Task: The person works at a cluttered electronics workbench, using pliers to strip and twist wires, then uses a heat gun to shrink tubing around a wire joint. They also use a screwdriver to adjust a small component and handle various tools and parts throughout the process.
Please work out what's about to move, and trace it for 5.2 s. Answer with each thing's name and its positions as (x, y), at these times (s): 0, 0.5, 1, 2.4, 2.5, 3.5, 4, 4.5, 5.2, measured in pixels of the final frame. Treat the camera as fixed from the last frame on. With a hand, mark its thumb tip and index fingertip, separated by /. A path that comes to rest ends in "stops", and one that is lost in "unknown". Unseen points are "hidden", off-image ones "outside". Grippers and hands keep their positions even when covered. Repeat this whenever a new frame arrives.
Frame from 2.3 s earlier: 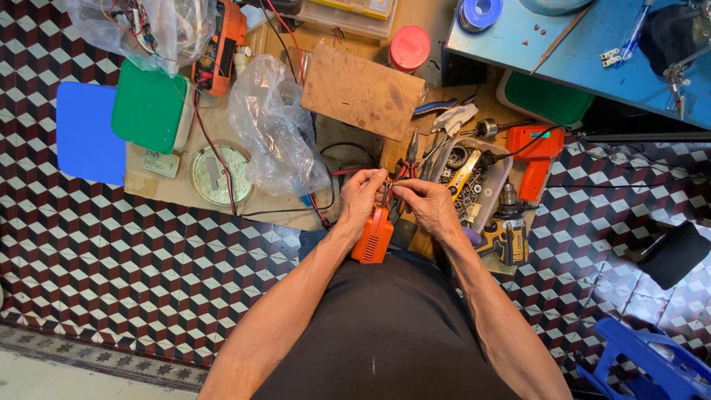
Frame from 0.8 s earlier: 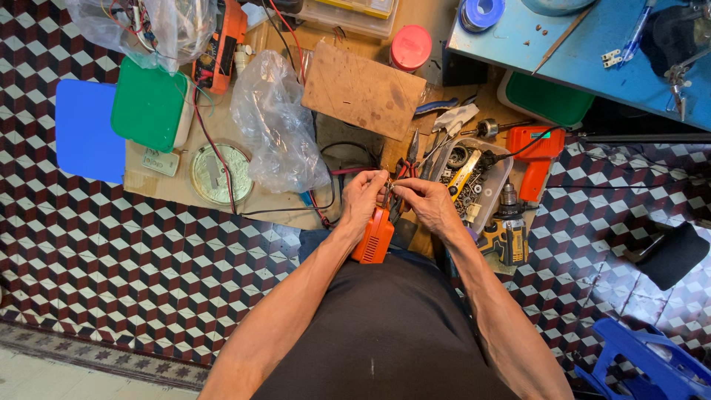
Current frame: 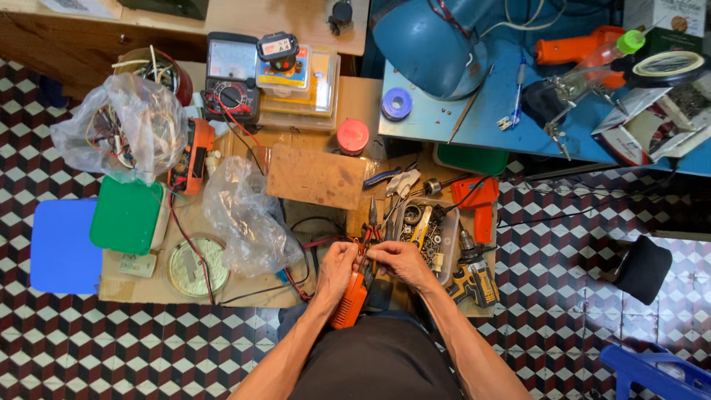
orange soldering gun: (350, 300) (333, 280) (326, 264) stops
purple-handled screwdriver: (411, 270) (399, 264) (434, 276) (410, 297) (407, 297) (422, 264) (423, 269) (417, 270) (401, 275)
small metal washer: hidden hidden hidden hidden hidden hidden (401, 257) (389, 260) (372, 266)
small metal screw: (363, 253) hidden hidden (396, 234) (387, 232) hidden hidden hidden (374, 266)
left hand: (354, 246)/(356, 251) (319, 234)/(319, 237) (349, 176)/(345, 172) (391, 232)/(395, 231) (381, 228)/(387, 227) (393, 252)/(400, 257) (392, 251)/(397, 257) (392, 257)/(400, 262) (362, 264)/(362, 264)
right hand: (373, 253)/(369, 254) (391, 243)/(386, 246) (434, 221)/(422, 221) (410, 244)/(395, 242) (399, 264)/(386, 257) (408, 261)/(410, 253) (406, 263)/(406, 255) (403, 264)/(405, 259) (381, 267)/(378, 265)

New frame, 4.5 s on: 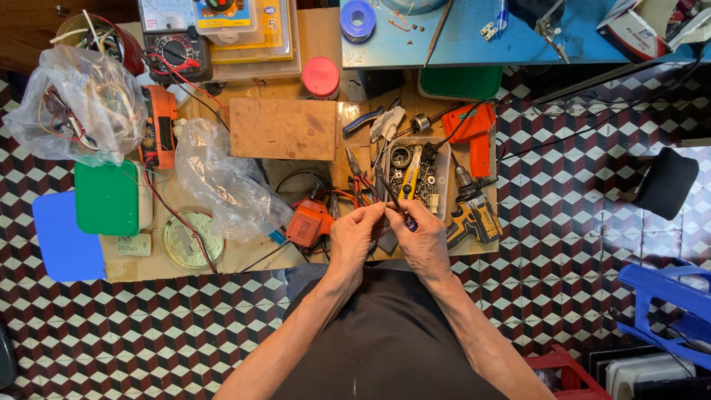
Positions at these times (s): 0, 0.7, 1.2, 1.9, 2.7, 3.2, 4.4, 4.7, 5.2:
orange soldering gun: (311, 223) (311, 223) (311, 223) (311, 223) (325, 218) (329, 223) (343, 172) (349, 161) (356, 163)
purple-handled screwdriver: (404, 217) (387, 224) (391, 232) (395, 236) (397, 259) (393, 254) (406, 135) (407, 126) (405, 129)
small metal washer: (373, 210) (355, 218) (357, 211) (297, 137) (284, 134) stops
small metal screw: hidden (358, 219) (362, 212) (360, 221) (368, 248) (367, 249) (363, 114) (372, 105) (374, 108)
left hand: (377, 206)/(387, 211) (345, 217)/(347, 218) (347, 217)/(356, 207) (300, 135)/(299, 131) (331, 235)/(304, 201) (330, 236)/(308, 207) (364, 195)/(331, 139) (373, 183)/(336, 132) (378, 189)/(341, 135)
right hand: (388, 213)/(390, 206) (364, 218)/(362, 216) (367, 221)/(366, 212) (371, 226)/(373, 218) (376, 249)/(377, 245) (370, 248)/(371, 245) (373, 121)/(375, 114) (377, 113)/(379, 104) (377, 115)/(381, 107)

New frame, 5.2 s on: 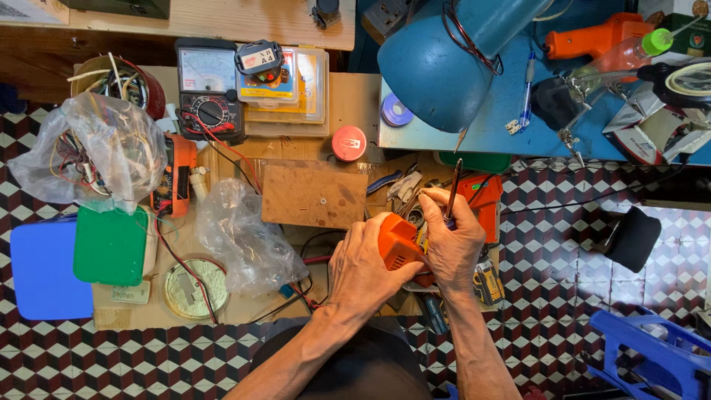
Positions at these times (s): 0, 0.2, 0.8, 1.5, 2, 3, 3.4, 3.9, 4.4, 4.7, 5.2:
orange soldering gun: (399, 243) (397, 243) (396, 242) (394, 252) (393, 251) (388, 244) (387, 242) (385, 246) (384, 261) (361, 277) (328, 291)
purple-handled screwdriver: (450, 217) (450, 218) (449, 221) (461, 227) (457, 232) (447, 227) (446, 230) (442, 226) (422, 227) (408, 229) (367, 195)
small metal screw: (420, 192) (421, 194) (420, 194) (431, 211) (439, 217) (424, 210) (420, 210) (414, 210) (383, 214) (364, 216) (330, 220)
left hand: (419, 270)/(384, 212) (418, 269)/(383, 212) (411, 267)/(385, 215) (410, 275)/(390, 221) (410, 278)/(396, 221) (394, 268)/(388, 218) (395, 266)/(386, 219) (395, 267)/(385, 221) (395, 284)/(375, 232) (374, 292)/(343, 243) (337, 294)/(316, 252)
right hand: (423, 200)/(426, 192) (424, 202)/(427, 193) (424, 203)/(428, 193) (437, 220)/(435, 211) (447, 224)/(442, 216) (429, 214)/(426, 220) (436, 213)/(422, 219) (425, 214)/(418, 222) (407, 218)/(407, 225) (393, 224)/(396, 223) (354, 199)/(355, 192)

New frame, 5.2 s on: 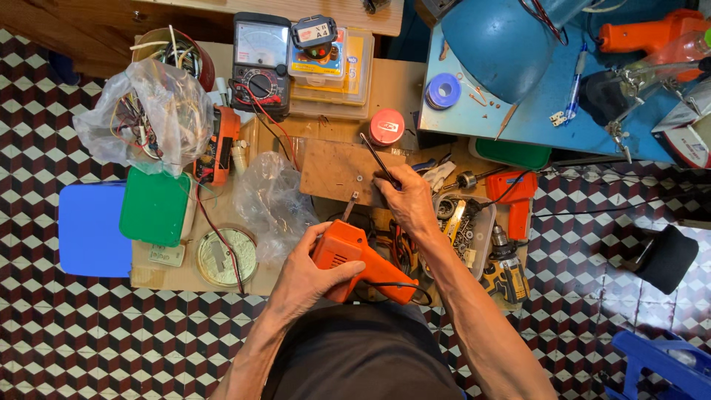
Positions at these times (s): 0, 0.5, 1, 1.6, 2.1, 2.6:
orange soldering gun: (351, 259) (356, 264) (348, 262) (350, 248) (352, 231) (332, 226)
purple-handled screwdriver: (391, 180) (442, 222) (456, 251) (456, 251) (456, 251) hidden
blue-handled cutting pliers: (428, 166) (428, 166) (414, 168) (434, 170) (684, 274) (571, 249)
small metal screw: (355, 196) (361, 193) (354, 187) (376, 174) (397, 167) (380, 156)
left hand: (358, 266)/(339, 227) (343, 253)/(354, 234) (339, 282)/(324, 229) (320, 241)/(333, 218) (330, 222)/(368, 220) (323, 236)/(364, 221)
right hand: (379, 180)/(381, 174) (440, 224)/(442, 219) (432, 152)/(444, 150) (451, 174)/(457, 180) (704, 257)/(650, 200) (550, 261)/(514, 225)

